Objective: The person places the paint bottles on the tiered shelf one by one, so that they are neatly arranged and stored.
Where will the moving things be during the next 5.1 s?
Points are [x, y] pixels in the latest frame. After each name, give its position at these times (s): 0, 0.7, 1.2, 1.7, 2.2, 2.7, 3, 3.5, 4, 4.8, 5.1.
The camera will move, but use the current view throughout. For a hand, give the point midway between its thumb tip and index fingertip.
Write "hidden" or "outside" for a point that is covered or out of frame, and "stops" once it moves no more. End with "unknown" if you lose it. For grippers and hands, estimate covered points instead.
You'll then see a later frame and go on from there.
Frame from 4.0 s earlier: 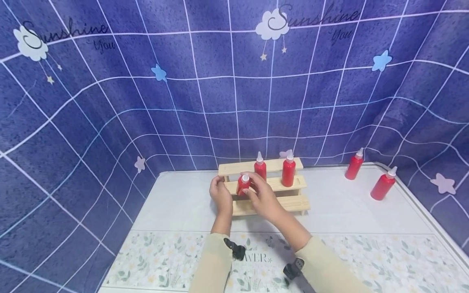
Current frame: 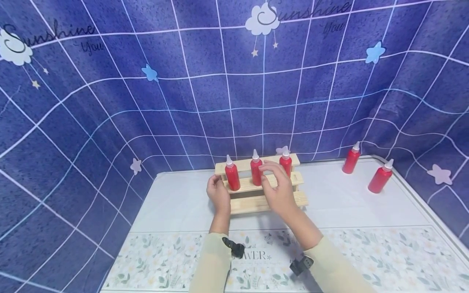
right hand: [256, 174] [277, 163] [292, 159] [307, 156] [324, 154] [338, 154] [348, 155] [365, 159] [391, 167] [396, 172] [391, 172]

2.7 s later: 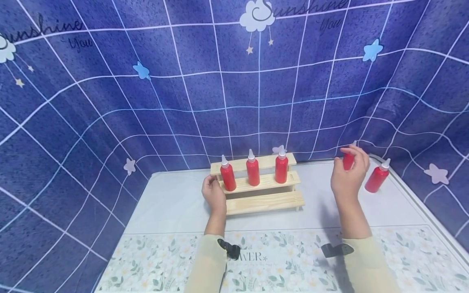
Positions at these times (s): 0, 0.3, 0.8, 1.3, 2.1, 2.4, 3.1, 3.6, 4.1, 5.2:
right hand: [335, 154] [344, 155] [362, 159] [388, 166] [393, 171] [388, 171] [379, 174] stops

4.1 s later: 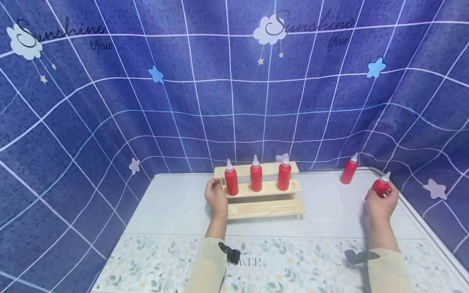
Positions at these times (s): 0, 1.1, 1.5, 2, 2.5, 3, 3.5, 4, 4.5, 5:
red paint bottle: [379, 188] [379, 189] [377, 189] [364, 183] [354, 182] [346, 182] [333, 182] [317, 188] [303, 194] [292, 196]
right hand: [377, 186] [377, 187] [374, 186] [362, 178] [352, 176] [344, 174] [330, 174] [313, 182] [298, 188] [289, 192]

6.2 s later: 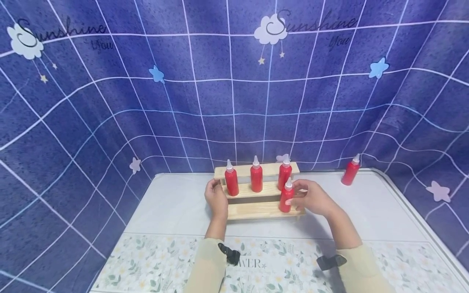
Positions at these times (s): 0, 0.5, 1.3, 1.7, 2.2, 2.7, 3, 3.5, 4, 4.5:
right hand: [283, 196] [283, 197] [299, 186] [322, 172] [343, 174] [351, 170] [348, 170] [348, 173] [348, 174] [342, 176]

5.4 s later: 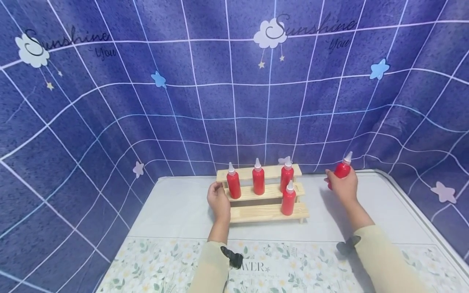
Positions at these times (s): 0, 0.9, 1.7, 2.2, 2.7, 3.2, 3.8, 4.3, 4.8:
red paint bottle: [340, 173] [334, 170] [331, 171] [329, 169] [324, 170] [324, 172] [314, 175] [301, 185] [288, 195]
right hand: [327, 170] [323, 163] [327, 161] [325, 157] [320, 158] [316, 159] [307, 171] [290, 178] [278, 189]

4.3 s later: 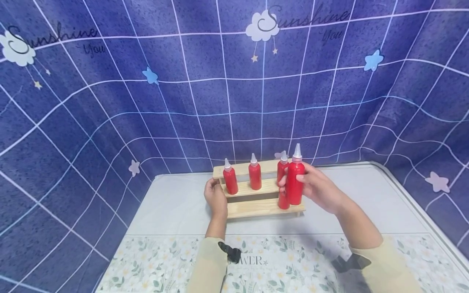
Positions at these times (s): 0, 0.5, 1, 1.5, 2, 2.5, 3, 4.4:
red paint bottle: [295, 180] [284, 189] [274, 197] [267, 202] [260, 203] [256, 200] [255, 198] [256, 196]
right hand: [285, 173] [273, 184] [266, 194] [260, 202] [254, 203] [249, 196] [249, 194] [251, 191]

